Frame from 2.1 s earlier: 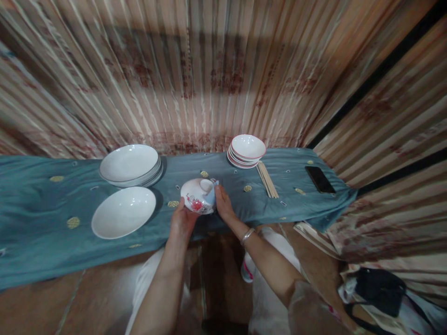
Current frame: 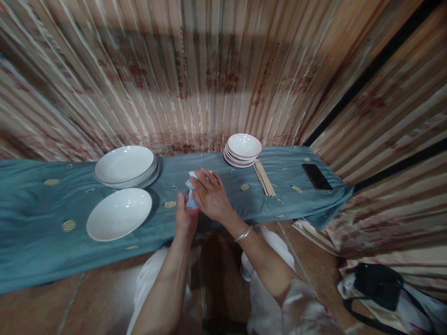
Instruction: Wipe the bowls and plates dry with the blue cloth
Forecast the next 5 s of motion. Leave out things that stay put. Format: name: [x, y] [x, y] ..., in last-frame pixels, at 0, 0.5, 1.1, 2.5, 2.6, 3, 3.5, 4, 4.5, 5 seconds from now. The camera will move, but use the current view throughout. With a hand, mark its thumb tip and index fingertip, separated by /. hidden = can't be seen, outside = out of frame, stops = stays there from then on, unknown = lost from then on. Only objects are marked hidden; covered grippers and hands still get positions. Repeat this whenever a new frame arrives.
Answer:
white bowl with red flower pattern: [198, 195] [203, 195] [204, 190] [198, 194] [198, 194] [203, 187] [209, 194] [206, 194] stops
light blue cloth: [192, 192] [205, 183] [220, 181] [207, 205] [204, 204] [197, 202] [215, 184] [223, 190] [217, 197] [213, 206]
left hand: [181, 190]/[193, 187] [192, 191]/[195, 186] [187, 191]/[193, 186] [183, 197]/[191, 187] [184, 196]/[192, 186] [191, 193]/[197, 189] [198, 192]/[200, 189] [193, 191]/[199, 186] [189, 192]/[196, 185] [187, 193]/[193, 185]
right hand: [192, 191]/[187, 181] [209, 178]/[204, 168] [220, 175]/[213, 174] [207, 213]/[210, 193] [207, 214]/[204, 196] [204, 208]/[195, 193] [219, 182]/[215, 174] [226, 183]/[217, 186] [220, 196]/[220, 189] [211, 214]/[219, 194]

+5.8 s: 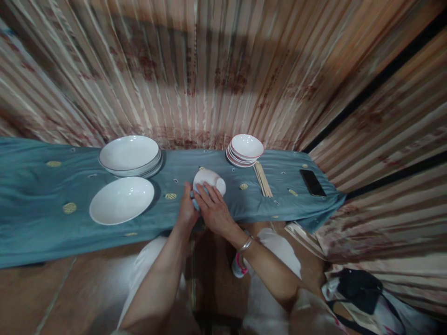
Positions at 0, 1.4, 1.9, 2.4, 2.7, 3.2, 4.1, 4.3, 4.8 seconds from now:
white bowl with red flower pattern: [208, 183] hidden [207, 192] [202, 190] [200, 189] [203, 192] [209, 196] [211, 197] [215, 193]
light blue cloth: [196, 200] [228, 182] [226, 190] [212, 198] [208, 200] [197, 200] [204, 189] [209, 182] [223, 177]
right hand: [201, 206]/[192, 192] [225, 180]/[220, 184] [226, 184]/[218, 183] [212, 200]/[219, 187] [206, 206]/[212, 187] [202, 206]/[192, 192] [208, 185]/[203, 173] [214, 180]/[208, 170] [224, 174]/[217, 173]

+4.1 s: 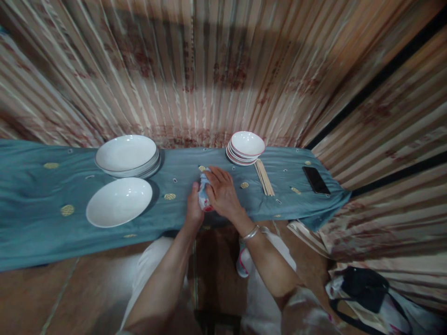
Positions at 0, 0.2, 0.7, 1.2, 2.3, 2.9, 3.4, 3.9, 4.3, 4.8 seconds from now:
white bowl with red flower pattern: [208, 196] [210, 197] [214, 192] [210, 191] [198, 190] [196, 188] [200, 188] stops
light blue cloth: [203, 189] [208, 182] [223, 176] [225, 178] [207, 197] [200, 199] [202, 188] [215, 181] [216, 185] [212, 187]
left hand: [196, 181]/[205, 184] [203, 183]/[207, 190] [203, 183]/[208, 189] [195, 181]/[203, 181] [179, 184]/[193, 177] [181, 183]/[194, 178] [188, 179]/[198, 183] [184, 180]/[193, 177] stops
right hand: [207, 185]/[202, 173] [213, 179]/[207, 170] [224, 173]/[217, 172] [224, 176]/[220, 179] [208, 200]/[216, 185] [202, 203]/[202, 183] [206, 187]/[204, 173] [215, 181]/[223, 168] [218, 189]/[213, 187] [215, 193]/[205, 183]

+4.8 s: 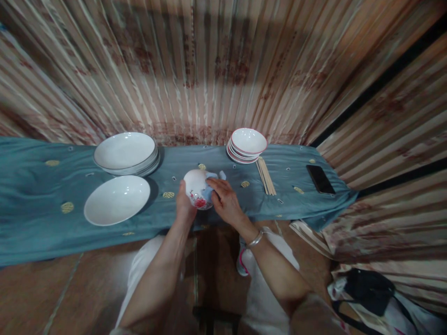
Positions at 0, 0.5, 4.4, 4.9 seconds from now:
light blue cloth: [211, 186] [211, 191] [213, 204] [209, 235]
left hand: [182, 182]/[194, 176] [181, 182]/[192, 176] [183, 179]/[193, 176] [187, 178]/[195, 191]
right hand: [213, 192]/[204, 182] [217, 192]/[212, 179] [219, 188]/[213, 187] [212, 217]/[209, 216]

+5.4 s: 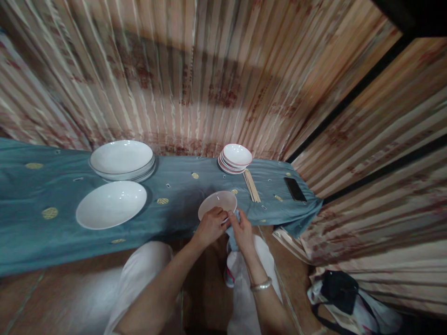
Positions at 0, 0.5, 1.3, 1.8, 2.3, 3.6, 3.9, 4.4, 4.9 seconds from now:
white bowl with red flower pattern: [218, 205] [229, 210] [239, 154] stops
light blue cloth: [232, 237] [237, 242] [250, 173] [248, 174] [224, 191] [199, 203] [195, 197] [196, 200] [200, 205]
left hand: [231, 218]/[229, 222] [232, 226]/[228, 205] unknown
right hand: [230, 212]/[231, 207] [240, 220]/[233, 218] [252, 157]/[251, 151] [247, 158]/[246, 155] [231, 175]/[228, 172] unknown

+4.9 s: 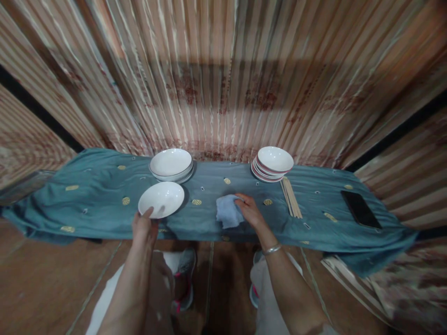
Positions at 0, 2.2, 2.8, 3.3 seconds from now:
light blue cloth: [229, 210] [227, 214] [236, 189] [218, 198]
right hand: [234, 201]/[230, 202] [228, 219]/[227, 224] [232, 199]/[231, 187] [218, 202]/[211, 200]

